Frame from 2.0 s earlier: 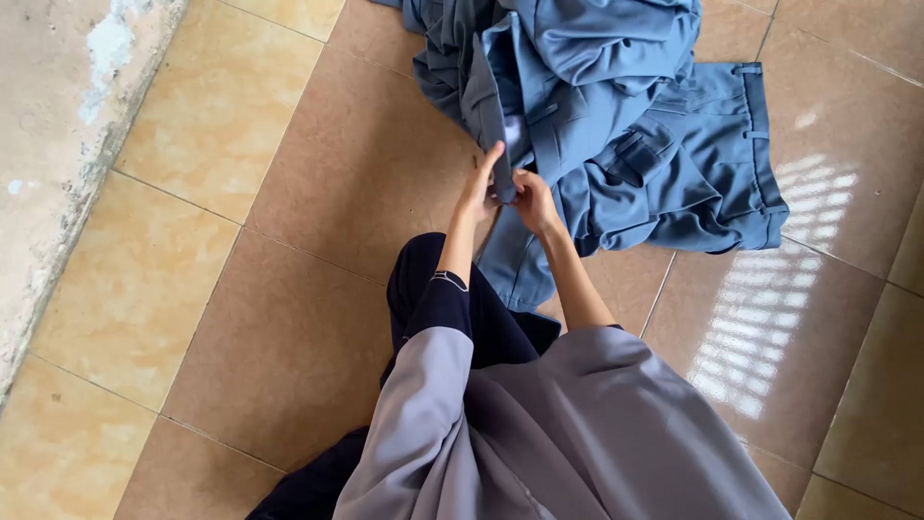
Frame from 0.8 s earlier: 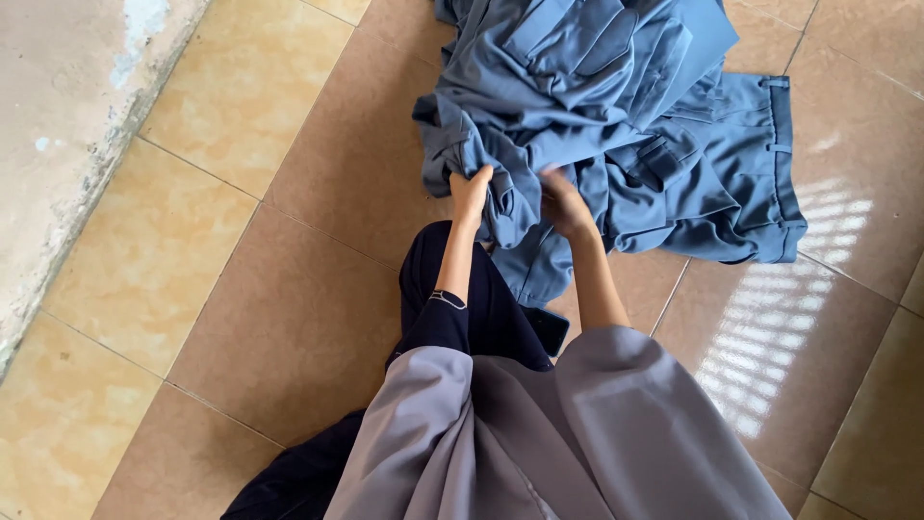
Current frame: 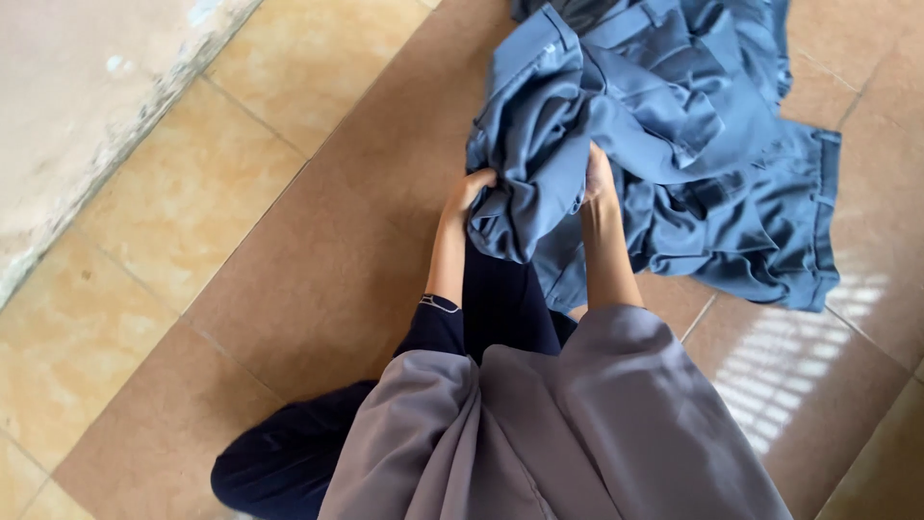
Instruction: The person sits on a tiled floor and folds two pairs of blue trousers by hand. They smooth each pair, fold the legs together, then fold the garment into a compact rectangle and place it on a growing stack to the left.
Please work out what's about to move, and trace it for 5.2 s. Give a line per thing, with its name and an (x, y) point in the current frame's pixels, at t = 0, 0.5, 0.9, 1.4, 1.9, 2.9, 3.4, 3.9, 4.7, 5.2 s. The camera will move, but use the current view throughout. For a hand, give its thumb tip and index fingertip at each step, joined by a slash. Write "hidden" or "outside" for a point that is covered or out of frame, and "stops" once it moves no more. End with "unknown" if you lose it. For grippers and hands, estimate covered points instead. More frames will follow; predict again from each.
blue trousers: (556, 137) (293, 213) (283, 280) (277, 277) (289, 298) (221, 348) (238, 344) (238, 330) (255, 292) (178, 273)
left hand: (502, 181)/(504, 167) (284, 275)/(275, 266) (297, 332)/(276, 346) (325, 326)/(303, 327) (298, 321)/(232, 338) (209, 347)/(174, 316) (196, 361)/(171, 340) (164, 342)/(112, 330) (54, 415)/(21, 426) (113, 448)/(54, 465)
right hand: (556, 128)/(549, 124) (322, 201)/(320, 167) (288, 272)/(301, 264) (262, 290)/(268, 261) (285, 276)/(254, 268) (181, 337)/(176, 320) (252, 308)/(217, 301) (246, 294)/(229, 285) (342, 175)/(331, 177) (361, 156)/(340, 138)

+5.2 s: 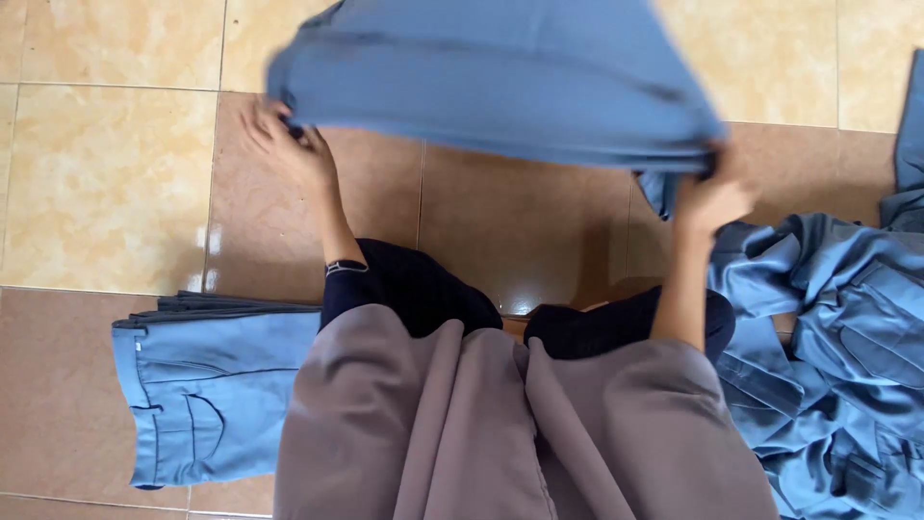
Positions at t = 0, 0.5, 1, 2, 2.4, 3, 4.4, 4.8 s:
blue trousers: (498, 87) (497, 139) (472, 135) (400, 139) (397, 133) (431, 143) (420, 154) (415, 160)
left hand: (298, 134)/(265, 100) (460, 201)/(441, 153) (412, 180)/(399, 161) (399, 160)/(400, 120) (373, 138)/(380, 117) (414, 202)/(426, 200) (410, 186)/(344, 164) (454, 217)/(448, 189)
right hand: (699, 167)/(711, 142) (581, 224)/(588, 205) (575, 208)/(572, 187) (614, 186)/(616, 167) (620, 165)/(615, 148) (643, 220)/(637, 200) (586, 225)/(592, 202) (597, 233)/(602, 208)

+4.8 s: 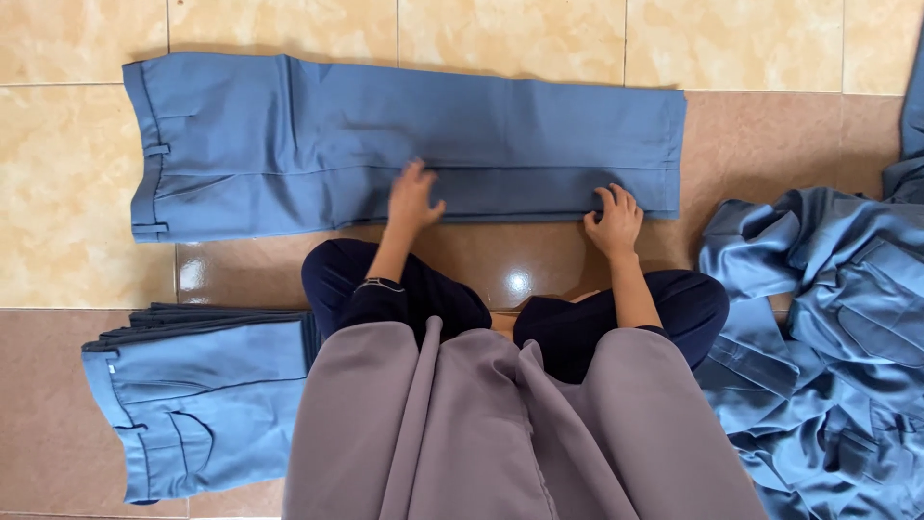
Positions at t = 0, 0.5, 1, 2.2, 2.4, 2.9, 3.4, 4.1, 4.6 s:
blue trousers: (397, 147) (394, 143) (395, 143) (404, 147) (385, 148) (355, 147) (348, 145) (415, 152) (400, 146)
left hand: (442, 205)/(434, 176) (441, 218)/(436, 213) (441, 222)/(438, 214) (483, 224)/(479, 216) (519, 178)/(513, 177) (522, 160)/(511, 155) (465, 166)/(452, 163) (516, 176)/(506, 169) (432, 171)/(423, 164)
right hand: (592, 214)/(596, 188) (610, 207)/(612, 203) (598, 215)/(601, 211) (678, 168)/(692, 162) (621, 171)/(633, 155) (526, 200)/(530, 185) (553, 176)/(564, 176) (631, 182)/(628, 185) (577, 187)/(591, 179)

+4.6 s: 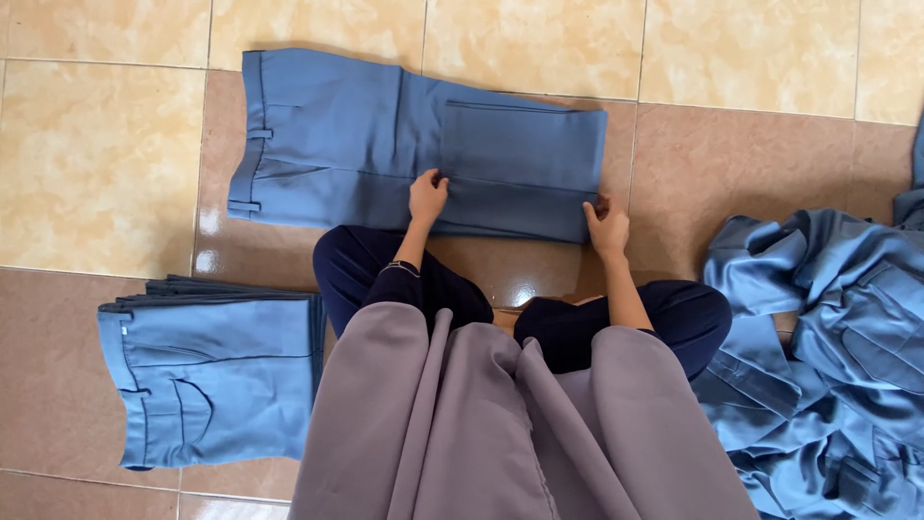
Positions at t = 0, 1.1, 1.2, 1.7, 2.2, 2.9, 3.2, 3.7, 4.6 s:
blue trousers: (416, 152) (498, 157) (498, 159) (464, 156) (449, 154) (495, 162) (521, 165) (498, 163) (543, 132)
left hand: (445, 177)/(437, 171) (511, 200)/(508, 178) (515, 200)/(510, 179) (592, 175)/(573, 171) (478, 163)/(469, 154) (495, 187)/(487, 172) (525, 186)/(521, 170) (414, 173)/(406, 162) (479, 157)/(460, 155)
right hand: (586, 203)/(600, 196) (665, 184)/(676, 182) (657, 179)/(670, 177) (572, 197)/(581, 192) (570, 193)/(584, 192) (596, 195)/(612, 190) (619, 201)/(631, 196) (571, 187)/(583, 186) (592, 112)/(596, 97)

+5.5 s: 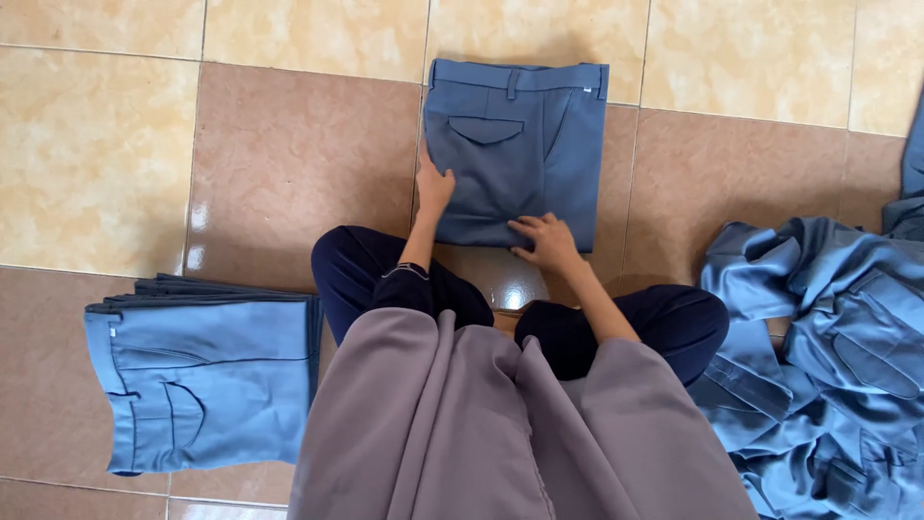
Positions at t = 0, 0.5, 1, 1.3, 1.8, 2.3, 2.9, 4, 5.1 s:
blue trousers: (515, 155) (510, 156) (512, 157) (514, 160) (521, 171) (501, 154) (302, 186) (374, 193) (222, 363)
left hand: (449, 171)/(420, 138) (502, 196)/(491, 165) (438, 168)/(401, 161) (469, 167)/(446, 167) (470, 164)/(453, 169) (443, 143)/(434, 166) (258, 214)/(262, 227) (389, 197)/(347, 174) (366, 163)/(353, 154)
right hand: (511, 250)/(506, 222) (513, 197)/(534, 168) (576, 185)/(598, 185) (562, 165)/(578, 167) (574, 180)/(583, 180) (574, 141)/(579, 138) (411, 126)/(434, 114) (396, 206)/(398, 162) (398, 181)/(402, 150)

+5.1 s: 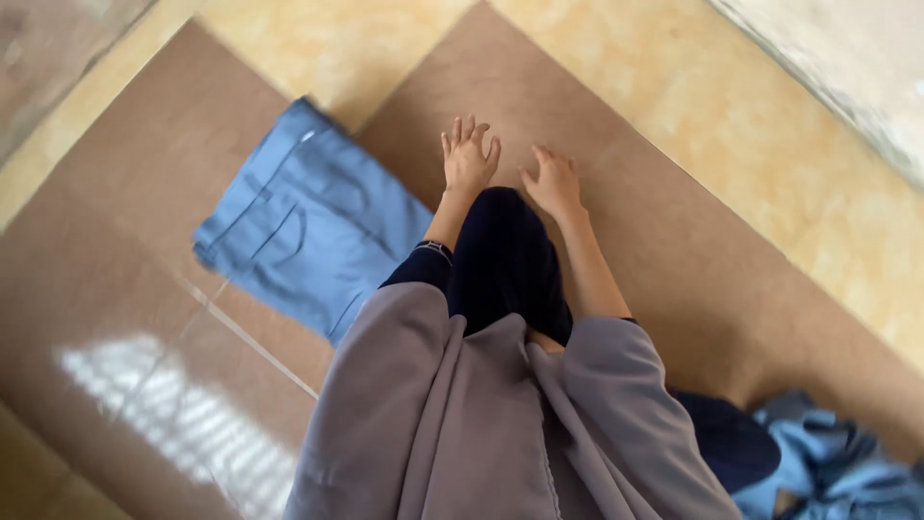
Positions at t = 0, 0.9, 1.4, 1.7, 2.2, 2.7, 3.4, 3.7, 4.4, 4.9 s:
blue trousers: hidden outside outside (920, 507) outside (897, 501) (836, 288) (702, 218) (674, 238) (670, 247)
left hand: (499, 140)/(489, 128) (718, 290)/(714, 272) (761, 408)/(763, 394) (819, 448)/(780, 399) (773, 428)/(780, 410) (735, 418)/(744, 425) (719, 270)/(710, 263) (608, 200)/(607, 201) (608, 254)/(601, 178) (599, 151)/(604, 125)
right hand: (518, 168)/(532, 145) (732, 332)/(754, 329) (760, 436)/(815, 473) (754, 430)/(745, 421) outside/(785, 510) (808, 494)/(774, 476) (723, 273)/(731, 264) (653, 242)/(657, 227) (632, 244)/(668, 233) (625, 269)/(667, 239)

